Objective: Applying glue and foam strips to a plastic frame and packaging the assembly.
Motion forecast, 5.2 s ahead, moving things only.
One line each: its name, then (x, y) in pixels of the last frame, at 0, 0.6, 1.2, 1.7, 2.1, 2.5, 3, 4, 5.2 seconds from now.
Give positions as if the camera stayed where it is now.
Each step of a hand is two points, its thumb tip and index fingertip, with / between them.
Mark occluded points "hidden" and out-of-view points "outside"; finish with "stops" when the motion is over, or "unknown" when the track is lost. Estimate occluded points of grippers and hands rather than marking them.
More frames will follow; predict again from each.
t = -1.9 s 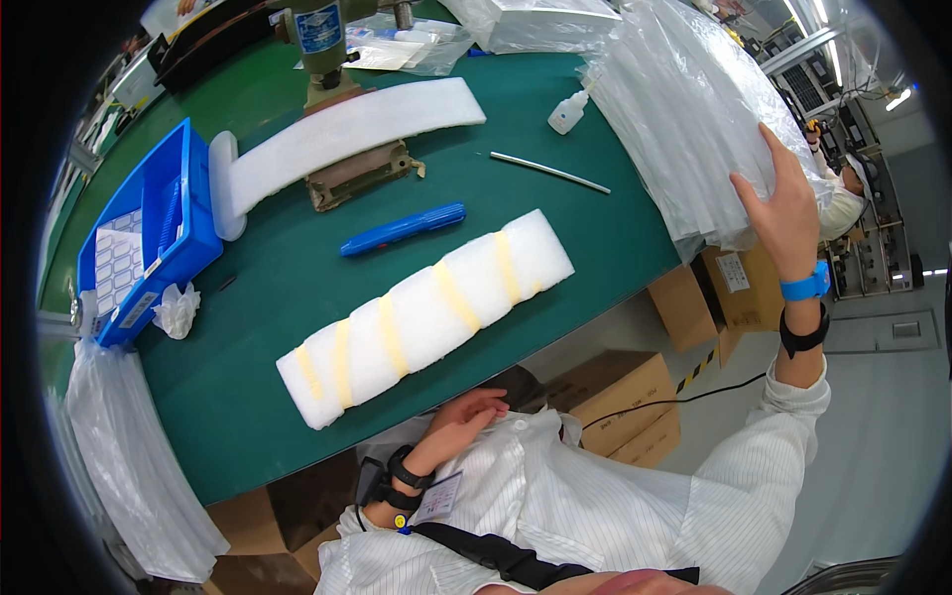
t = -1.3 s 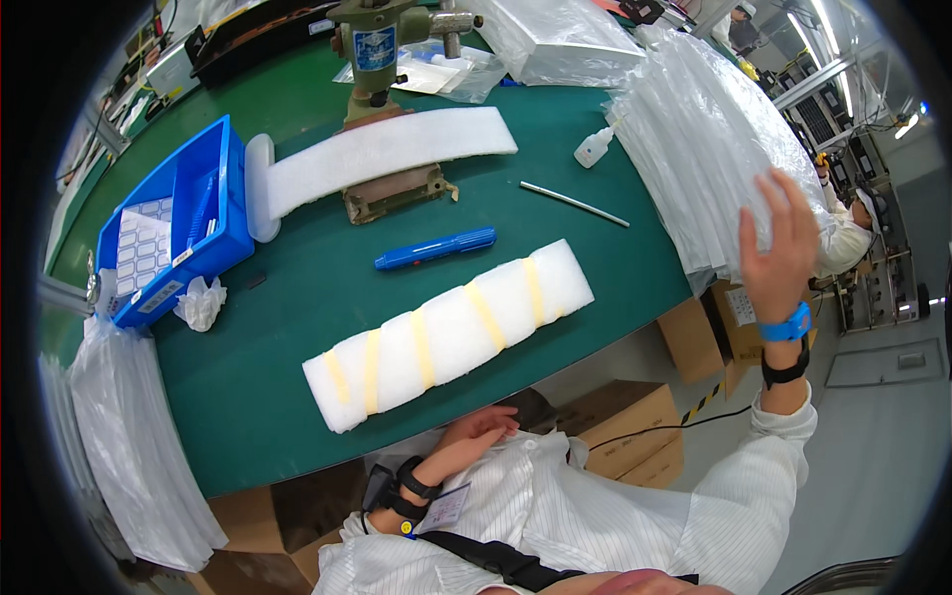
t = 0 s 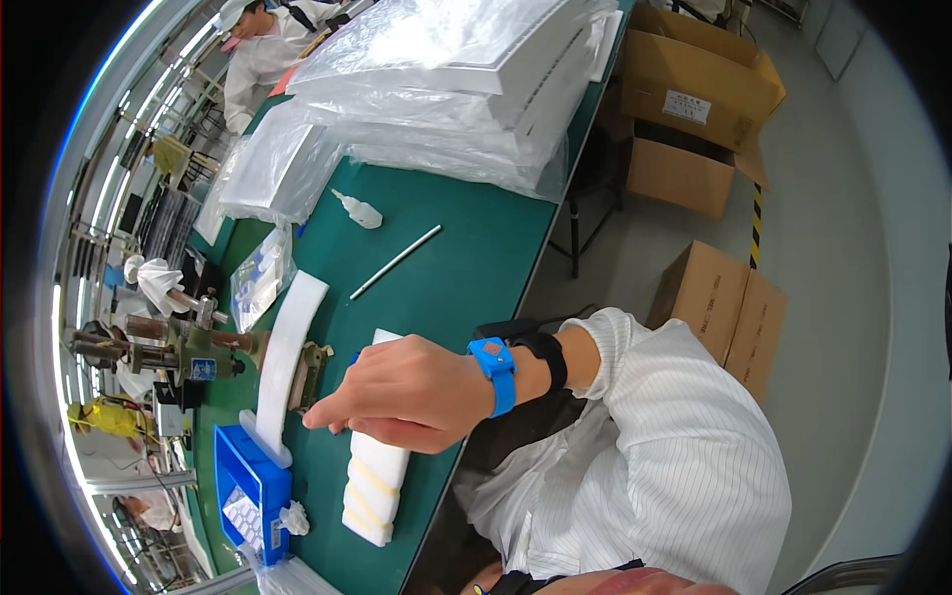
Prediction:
white rectangular plastic frame: (290, 583) (290, 583) (290, 583) (290, 583) (290, 583) (290, 583) outside outside (317, 477)
clear plastic bag: (290, 583) (290, 583) (290, 583) (290, 583) (290, 583) (290, 583) outside outside (317, 477)
left hand: (501, 556)/(505, 557) (529, 545)/(530, 543) (555, 543)/(555, 541) (568, 533)/(566, 528) (518, 534)/(516, 529) outside outside outside outside/(355, 579)
right hand: (367, 421)/(320, 422) (455, 541)/(314, 541) (376, 442)/(347, 452) (411, 419)/(357, 436) (398, 412)/(355, 433) (402, 413)/(356, 431) unknown

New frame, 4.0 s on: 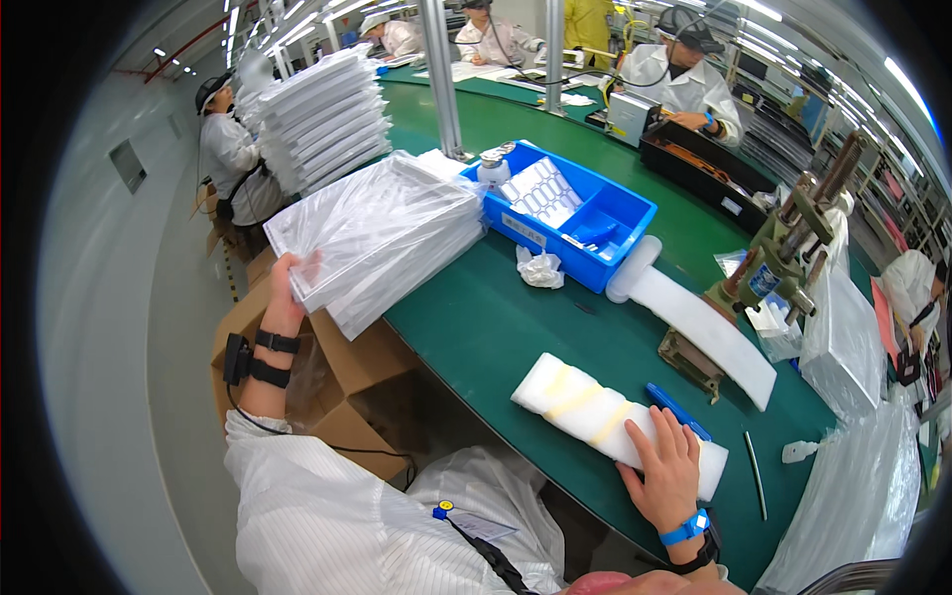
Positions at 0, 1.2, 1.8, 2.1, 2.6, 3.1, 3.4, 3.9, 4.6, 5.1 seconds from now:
white rectangular plastic frame: (372, 223) (638, 395) (649, 413) (641, 445) (632, 451) (625, 442) (624, 439) (629, 438) (644, 443) (638, 442)
clear plastic bag: (372, 223) (639, 396) (647, 416) (635, 448) (625, 459) (624, 451) (621, 454) (632, 449) (660, 458) (655, 463)
left hand: (297, 259)/(310, 253) (445, 337)/(469, 322) (541, 283)/(557, 316) (564, 308)/(566, 348) (586, 343)/(585, 372) (599, 340)/(590, 363) (603, 349)/(586, 368) (614, 340)/(598, 356) (639, 339)/(608, 352) (635, 342)/(611, 360)

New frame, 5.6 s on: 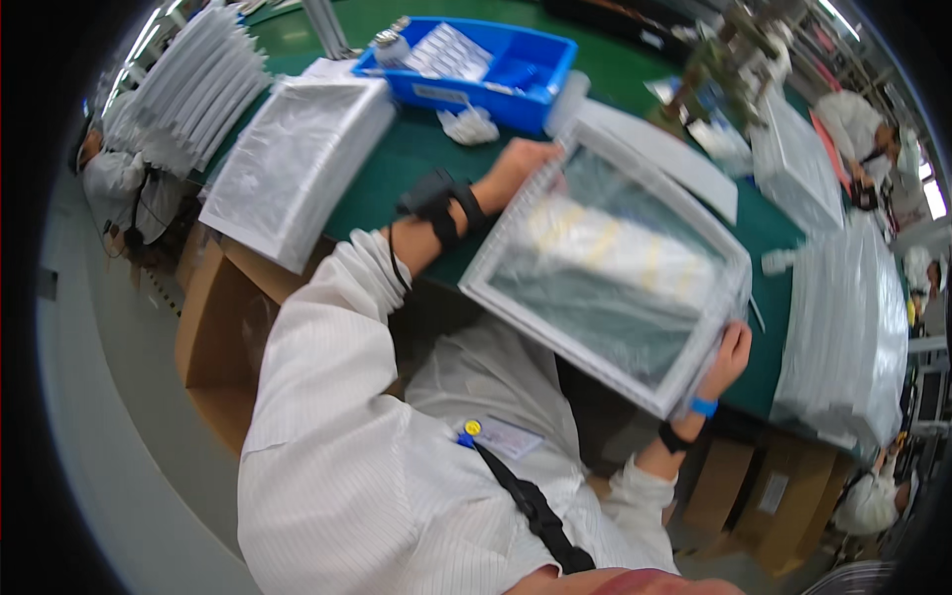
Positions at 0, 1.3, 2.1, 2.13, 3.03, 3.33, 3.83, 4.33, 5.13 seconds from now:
white rectangular plastic frame: (613, 265) (614, 245) (614, 245) (614, 245) (614, 245) (614, 245) (624, 248) (646, 222) (656, 224)
clear plastic bag: (613, 265) (622, 435) (257, 381) (245, 398) (271, 337) stops
white foam block wrapped in yellow tape: (619, 253) (619, 253) (619, 253) (619, 253) (619, 253) (619, 253) (619, 253) (619, 253) (627, 281)
left hand: (560, 149)/(560, 176) (525, 140)/(536, 144) (243, 386)/(242, 389) (249, 398)/(245, 402) (230, 224)/(231, 229) (340, 190)/(347, 164) (547, 180)/(543, 164) (564, 145)/(558, 148) (537, 272)/(547, 167)
right hand: (738, 327)/(730, 323) (552, 418)/(555, 396) (472, 381)/(464, 381) (475, 380)/(467, 380) (497, 383)/(489, 377) (585, 418)/(570, 404) (726, 307)/(736, 293) (747, 265)/(749, 255) (750, 261)/(749, 258)

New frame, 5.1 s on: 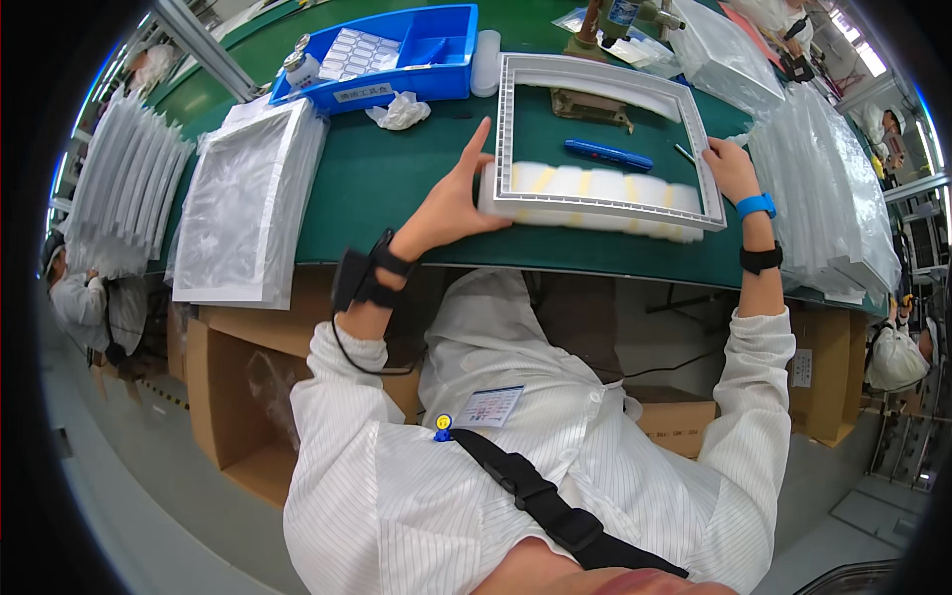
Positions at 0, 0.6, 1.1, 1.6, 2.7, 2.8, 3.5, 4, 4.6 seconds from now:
white foam block wrapped in yellow tape: (595, 201) (614, 203) stops
blue pen-shaped tester: (607, 153) (607, 153) (610, 147) (721, 157) (800, 151) (801, 150) (856, 345) (867, 322) (746, 216)
left hand: (507, 223)/(481, 122) (483, 199)/(477, 128) (577, 143)/(587, 129) (659, 141)/(689, 105) (641, 155)/(666, 148) (641, 156)/(666, 148) (640, 167)/(663, 164) (639, 174)/(661, 168) (634, 140)/(654, 130)
right hand: (703, 148)/(701, 146) (709, 173)/(710, 167) (724, 182)/(727, 170) (736, 157)/(710, 150) (827, 159)/(810, 151) (826, 160)/(809, 150) (867, 332)/(854, 330) (872, 312)/(862, 316) (734, 221)/(742, 213)

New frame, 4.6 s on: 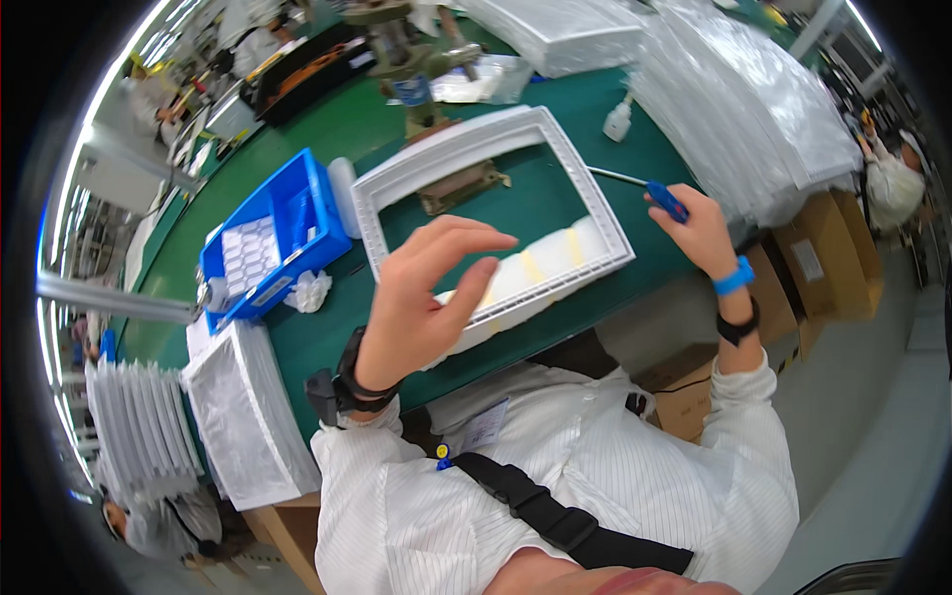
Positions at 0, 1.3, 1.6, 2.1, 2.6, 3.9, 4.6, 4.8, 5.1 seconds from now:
blue pen-shaped tester: (669, 202) (570, 294) (576, 295) (571, 301) (659, 190) (657, 204) stops
thin silver metal rod: (622, 177) (508, 238) (540, 282) (538, 286) (514, 317) (565, 361) (553, 426) stops
left hand: (486, 266)/(500, 243) (460, 274)/(461, 247) (494, 299)/(514, 283) (500, 300)/(516, 283) (447, 345)/(470, 320) (538, 363)/(553, 350) (532, 426)/(534, 419) stops
right hand: (659, 215)/(665, 201) (571, 303)/(551, 276) (575, 302)/(559, 266) (572, 307)/(555, 274) (655, 197)/(659, 180) (576, 361)/(563, 349) (556, 418)/(553, 413) (554, 427)/(550, 419) (547, 422)/(548, 416)

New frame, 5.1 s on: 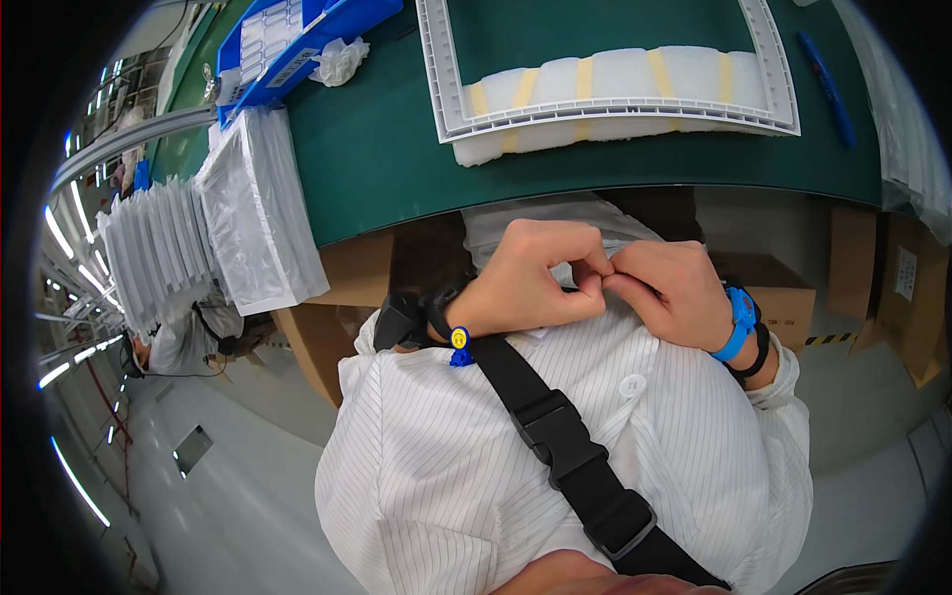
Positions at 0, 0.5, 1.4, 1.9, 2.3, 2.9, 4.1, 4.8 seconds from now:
thin silver metal rod: (607, 277) (616, 319) (623, 305) (624, 297) (618, 299) (618, 301) hidden hidden
left hand: (583, 281)/(591, 273) (581, 282)/(591, 275) (612, 107)/(617, 95) (621, 115)/(624, 105) (617, 114)/(625, 106) (617, 126)/(623, 118) (605, 230)/(632, 199) (602, 241)/(620, 219)
right hand: (611, 283)/(616, 275) (623, 315)/(628, 303) (626, 312)/(628, 306) (629, 307)/(627, 300) (624, 309)/(624, 300) (623, 310)/(623, 300) (623, 226)/(617, 217) (612, 246)/(608, 237)

